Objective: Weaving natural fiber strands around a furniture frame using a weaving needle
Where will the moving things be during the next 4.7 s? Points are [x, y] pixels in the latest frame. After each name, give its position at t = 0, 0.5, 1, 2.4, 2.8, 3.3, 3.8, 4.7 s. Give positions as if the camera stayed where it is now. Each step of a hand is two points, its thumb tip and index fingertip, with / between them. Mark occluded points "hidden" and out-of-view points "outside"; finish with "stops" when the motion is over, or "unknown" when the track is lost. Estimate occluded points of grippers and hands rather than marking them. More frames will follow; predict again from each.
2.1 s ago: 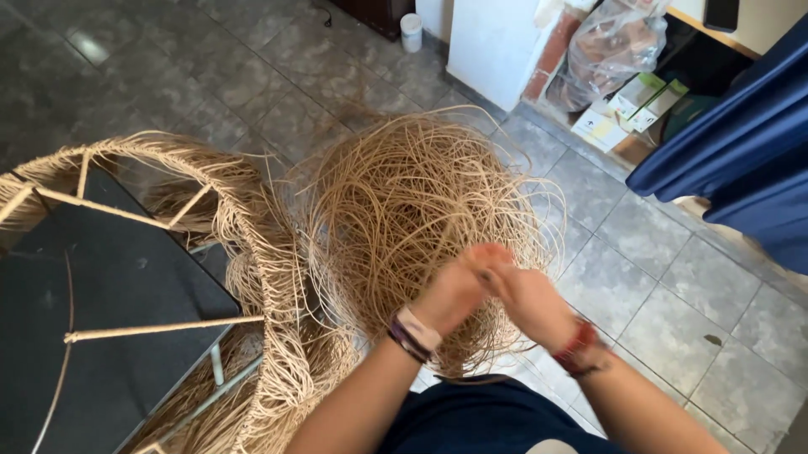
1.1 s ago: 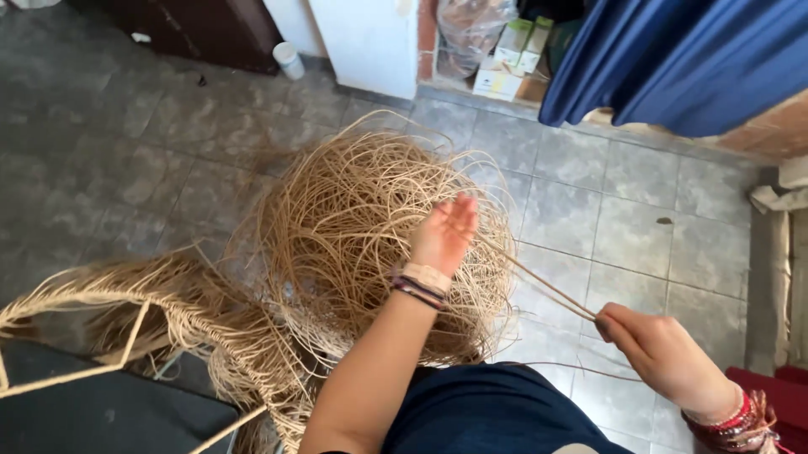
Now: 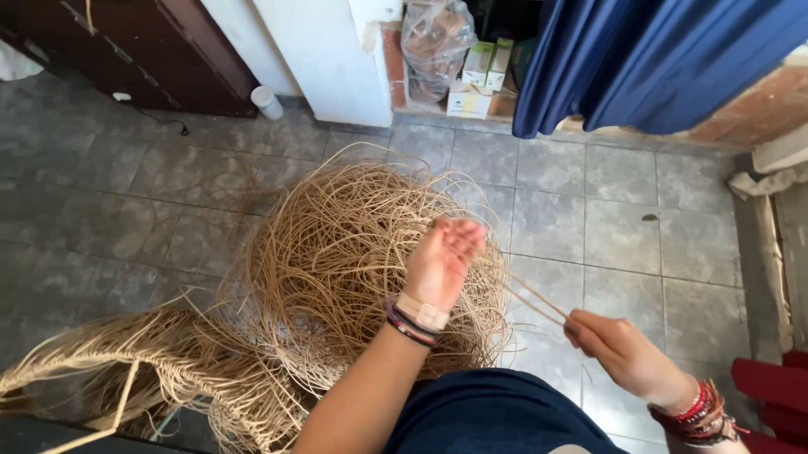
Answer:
long tan fiber strand: [537, 300] [551, 301] [527, 295] outside outside outside outside outside
left hand: [452, 219]/[460, 228] [464, 227]/[479, 235] [493, 258]/[528, 274] outside outside outside outside outside
right hand: [568, 323]/[576, 346] [571, 328]/[579, 350] [548, 306]/[551, 328] outside outside outside outside outside

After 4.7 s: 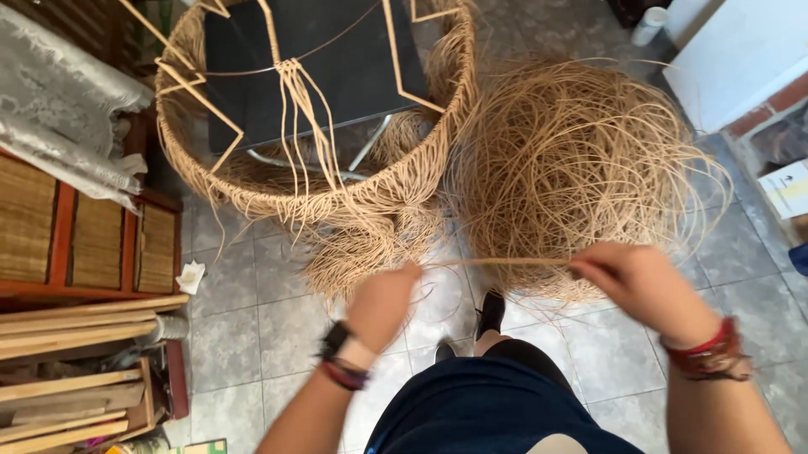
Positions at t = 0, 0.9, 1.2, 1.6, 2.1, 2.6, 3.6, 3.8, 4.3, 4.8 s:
long tan fiber strand: [505, 261] [411, 193] [394, 137] [381, 91] [346, 84] [349, 65] [347, 48] [354, 44] [349, 52] [344, 60]
left hand: [415, 286]/[428, 281] [375, 229]/[377, 232] [402, 142]/[391, 121] [374, 99]/[364, 98] [306, 114]/[308, 115] [305, 86]/[300, 87] [362, 61]/[363, 61] [345, 43]/[341, 42] [361, 63]/[356, 58] [365, 81]/[367, 82]
right hand: [565, 275]/[561, 273] [435, 182]/[435, 186] [391, 134]/[399, 138] [387, 82]/[390, 91] [389, 54]/[381, 66] [384, 32]/[380, 44] [374, 68]/[365, 66] [364, 54]/[364, 51] [363, 58]/[358, 62] [350, 62]/[347, 66]

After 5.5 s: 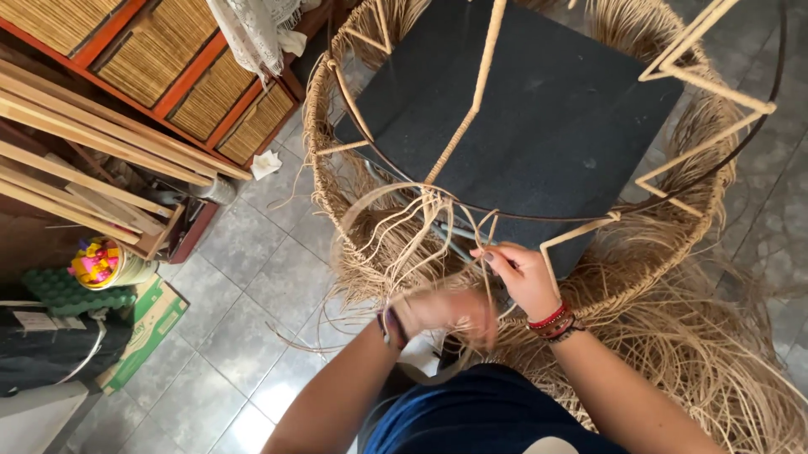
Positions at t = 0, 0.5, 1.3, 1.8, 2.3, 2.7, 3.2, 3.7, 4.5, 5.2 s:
long tan fiber strand: [484, 252] [477, 244] [469, 240] [461, 236] [456, 231] [456, 235] [457, 236] [456, 223] [447, 223] [437, 219]
left hand: [493, 324]/[482, 341] [466, 316]/[459, 326] [492, 286]/[486, 289] [458, 313]/[439, 333] [447, 311]/[438, 319] [429, 288]/[430, 286] [462, 253]/[458, 234] [448, 187]/[446, 189] [418, 189]/[430, 188] [437, 258]/[441, 236]
right hand: [484, 256]/[475, 258] [479, 256]/[471, 257] [472, 253]/[464, 249] [468, 252]/[457, 248] [463, 251]/[453, 247] [463, 252]/[453, 247] [463, 250]/[452, 250] [468, 241]/[454, 248] [464, 266]/[456, 273] [462, 214]/[464, 208]

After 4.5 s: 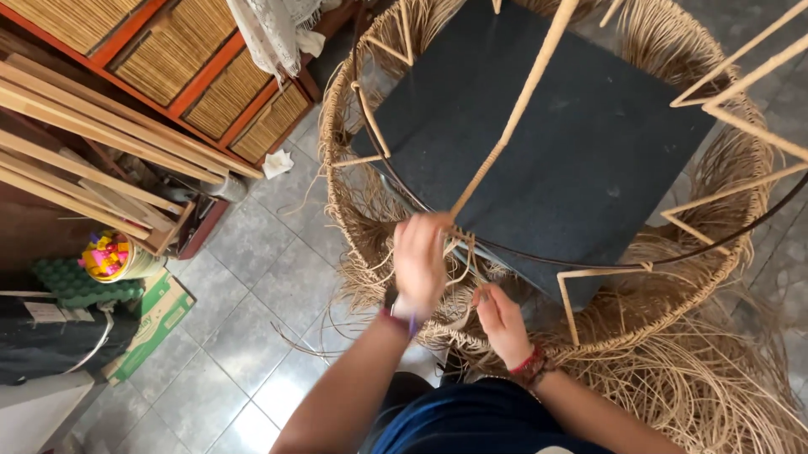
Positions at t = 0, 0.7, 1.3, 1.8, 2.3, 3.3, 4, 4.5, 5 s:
long tan fiber strand: [468, 261] [456, 251] [424, 267] hidden hidden hidden hidden hidden hidden
left hand: [442, 229]/[454, 228] [453, 288]/[458, 265] [370, 290]/[380, 288] [499, 451]/outside outside outside outside outside outside
right hand: [482, 302]/[473, 309] [484, 253]/[487, 245] [467, 265]/[473, 223] outside/[519, 446] outside outside outside outside outside

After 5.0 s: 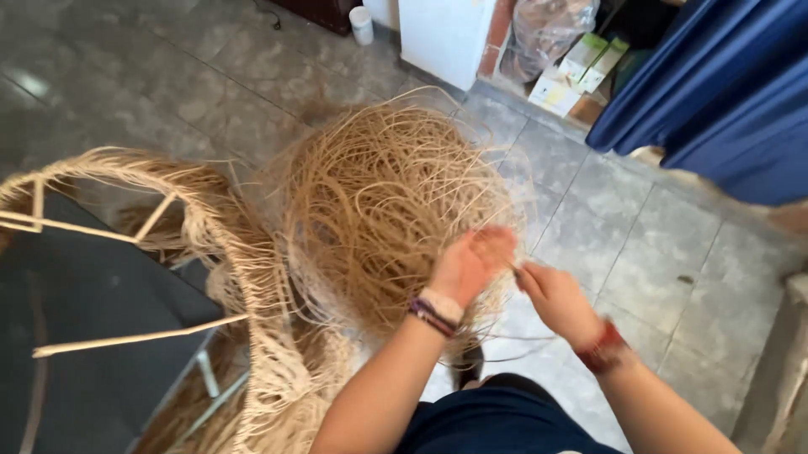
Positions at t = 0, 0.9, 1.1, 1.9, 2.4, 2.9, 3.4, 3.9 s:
long tan fiber strand: [515, 267] [603, 220] [607, 210] [598, 262] [613, 249] [626, 260] [622, 263] [654, 300]
left hand: [472, 227]/[489, 226] [604, 190]/[616, 199] [576, 161]/[591, 158] [600, 237]/[610, 262] [567, 204]/[583, 210] [640, 251]/[650, 241] [649, 267]/[666, 264] [646, 316]/[663, 287]
right hand: [518, 272]/[518, 284] [617, 241]/[592, 241] [634, 243]/[628, 265] [613, 225]/[582, 211] [636, 273]/[618, 298] [641, 284]/[613, 299] [641, 296]/[633, 317] [661, 318]/[651, 320]

